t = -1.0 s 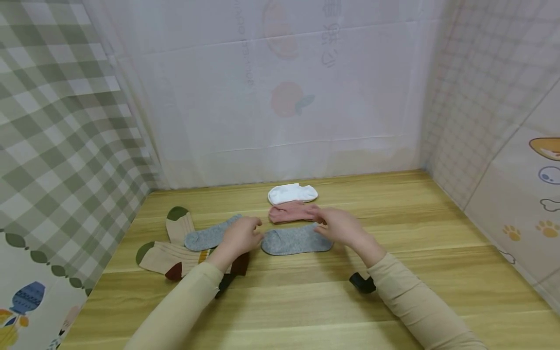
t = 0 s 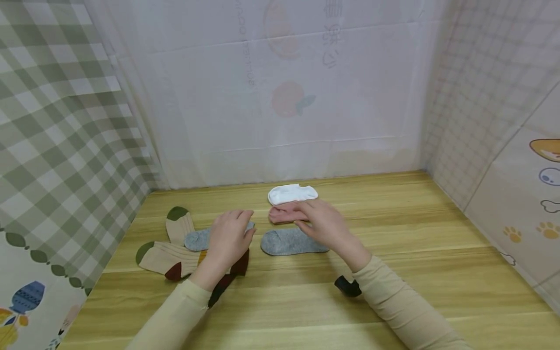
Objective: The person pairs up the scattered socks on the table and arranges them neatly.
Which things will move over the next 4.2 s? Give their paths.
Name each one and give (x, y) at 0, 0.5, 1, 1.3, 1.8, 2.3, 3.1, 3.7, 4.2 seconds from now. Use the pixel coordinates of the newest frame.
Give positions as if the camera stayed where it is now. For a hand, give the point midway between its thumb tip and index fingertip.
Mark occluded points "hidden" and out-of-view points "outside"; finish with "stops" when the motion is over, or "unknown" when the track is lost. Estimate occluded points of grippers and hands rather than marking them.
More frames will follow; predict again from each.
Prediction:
gray ankle sock: (203, 239) (203, 239) (203, 239) (203, 239) (203, 239) (203, 239) (203, 239) (203, 239) (221, 233)
left hand: (258, 222) (242, 220) (214, 218) (203, 218) (194, 220) (191, 225) (194, 238) stops
right hand: (297, 217) (284, 216) (277, 221) (271, 222) (261, 218) (257, 216) (252, 223) stops

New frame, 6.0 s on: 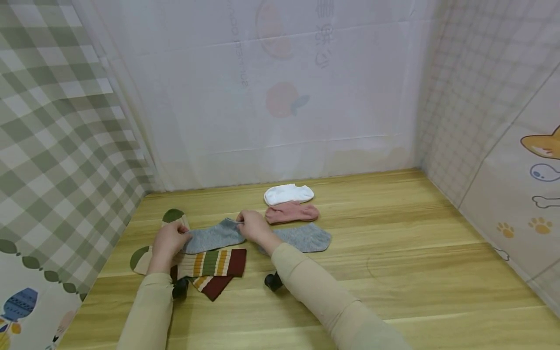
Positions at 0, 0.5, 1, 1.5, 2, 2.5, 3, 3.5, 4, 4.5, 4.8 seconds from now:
gray ankle sock: (215, 236) (216, 230) (224, 227) (237, 226) (252, 225) (269, 223) (283, 226) (288, 230) (290, 235) stops
left hand: (191, 236) (193, 229) (198, 223) (212, 222) (227, 220) (244, 219) (261, 223) (265, 226) (269, 232) stops
right hand: (241, 225) (244, 218) (254, 216) (267, 215) (282, 214) (301, 212) (315, 215) (322, 220) (325, 225) stops

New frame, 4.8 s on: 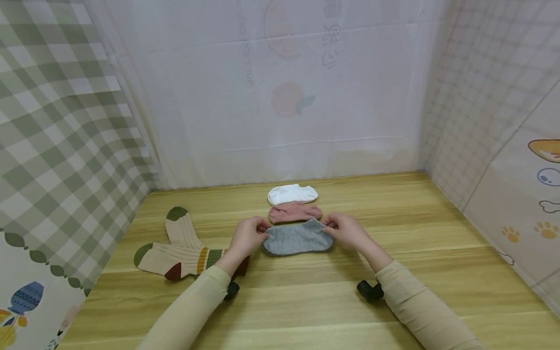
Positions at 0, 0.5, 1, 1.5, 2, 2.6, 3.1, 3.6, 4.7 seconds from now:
left hand: (274, 233) (273, 235) (271, 237) (269, 239) (268, 233) (261, 229) (257, 228) (251, 228) (211, 220)
right hand: (329, 230) (330, 232) (331, 233) (334, 235) (334, 226) (316, 225) (306, 227) (298, 228) (266, 233)

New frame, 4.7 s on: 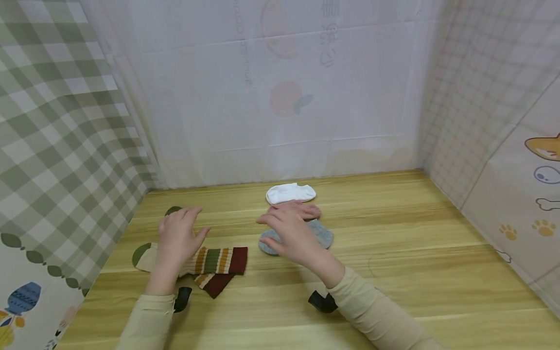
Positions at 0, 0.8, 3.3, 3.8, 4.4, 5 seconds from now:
beige striped crew sock: (192, 262) (192, 262) (189, 261) (188, 262) (189, 259) (199, 240)
left hand: (209, 219) (182, 219) unknown
right hand: (264, 233) (244, 236) (243, 258) (242, 257) (238, 249) (254, 230)

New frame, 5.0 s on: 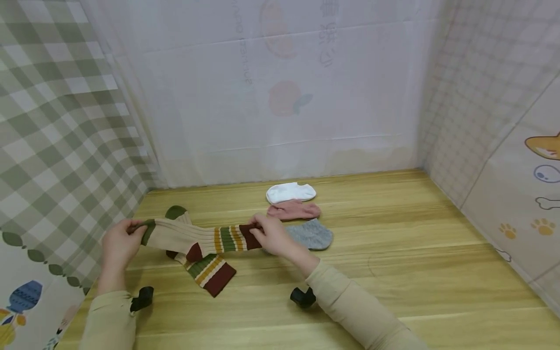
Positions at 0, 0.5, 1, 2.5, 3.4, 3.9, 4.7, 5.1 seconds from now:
beige striped crew sock: (199, 239) (220, 231) (243, 233) (286, 265) (293, 269) stops
left hand: (146, 226) (169, 217) (197, 218) (248, 248) (252, 261) stops
right hand: (253, 229) (274, 216) (301, 207) (351, 232) (354, 241) (356, 246) stops

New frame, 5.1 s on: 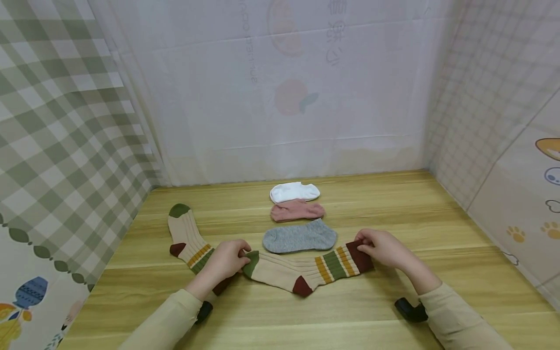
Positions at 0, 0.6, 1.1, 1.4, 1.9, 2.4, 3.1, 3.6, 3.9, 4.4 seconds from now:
left hand: (255, 260) (243, 252) (232, 246) (228, 241) (221, 233) (217, 227) (209, 218) (198, 212) (194, 210) (186, 202)
right hand: (364, 247) (362, 241) (350, 237) (342, 237) (325, 240) (305, 244) (274, 244) (248, 249) (236, 253) (226, 260)

